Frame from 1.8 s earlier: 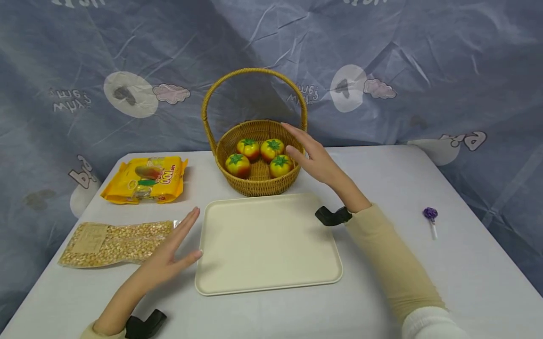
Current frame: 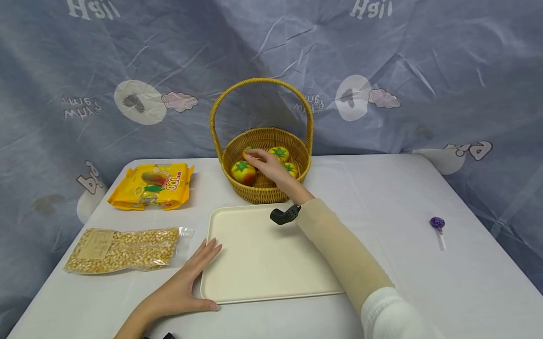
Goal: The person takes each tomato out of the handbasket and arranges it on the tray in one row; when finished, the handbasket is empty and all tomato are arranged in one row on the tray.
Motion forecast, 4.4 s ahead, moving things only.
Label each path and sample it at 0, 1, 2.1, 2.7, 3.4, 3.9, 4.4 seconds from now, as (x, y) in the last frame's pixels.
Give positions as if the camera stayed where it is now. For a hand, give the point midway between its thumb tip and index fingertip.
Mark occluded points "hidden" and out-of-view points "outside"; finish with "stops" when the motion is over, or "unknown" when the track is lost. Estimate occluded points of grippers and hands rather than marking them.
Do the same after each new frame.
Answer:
yellow-red tomato: (243, 173) (242, 173) (233, 188) (223, 213) stops
right hand: (252, 155) (246, 169) (240, 185) (229, 211) (225, 213) (229, 210) (269, 173)

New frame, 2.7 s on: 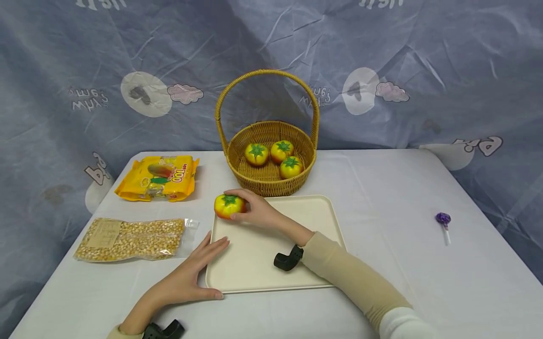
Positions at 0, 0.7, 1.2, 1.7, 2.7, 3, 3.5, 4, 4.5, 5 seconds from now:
right hand: (234, 205) (230, 206) (234, 203) (275, 167) (305, 144) (299, 152) (290, 162) (288, 167) (284, 170) (279, 164)

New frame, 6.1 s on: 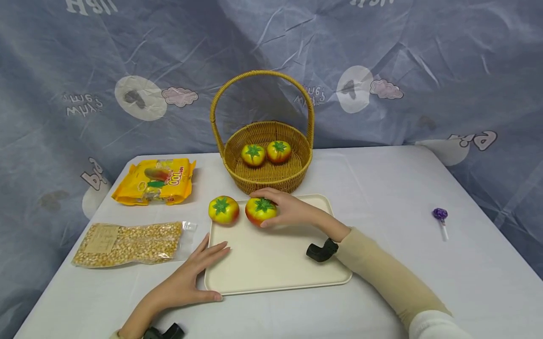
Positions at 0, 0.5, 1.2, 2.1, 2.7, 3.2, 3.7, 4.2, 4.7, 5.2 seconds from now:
yellow-red tomato: (253, 155) (253, 155) (253, 155) (253, 155) (253, 155) (253, 155) (249, 158) (249, 160) (262, 151) (290, 184)
right hand: (261, 211) (257, 210) (254, 199) (261, 131) (259, 140) (255, 146) (252, 155) (253, 156) (271, 149) (299, 184)

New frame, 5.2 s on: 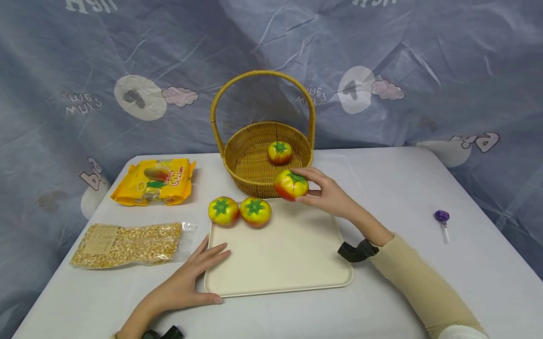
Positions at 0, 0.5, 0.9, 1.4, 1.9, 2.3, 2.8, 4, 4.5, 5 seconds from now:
yellow-red tomato: (291, 186) (291, 202) (289, 207) stops
right hand: (300, 185) (300, 202) (298, 207) (294, 208) (300, 204) (307, 156) (301, 132) (288, 141) (283, 147) (280, 150)

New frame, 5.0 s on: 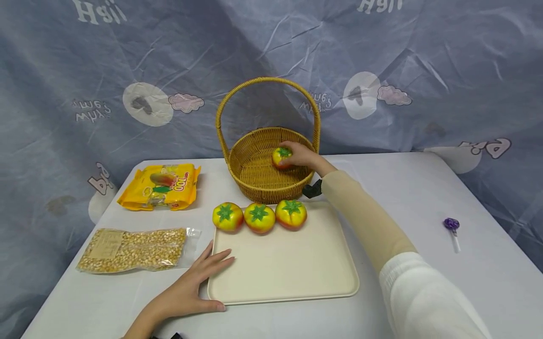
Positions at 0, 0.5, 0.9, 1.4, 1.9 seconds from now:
yellow-red tomato: (283, 158) (282, 160) (287, 150) (316, 163) (329, 202)
right hand: (285, 155) (283, 156) (288, 148) (319, 161) (332, 199)

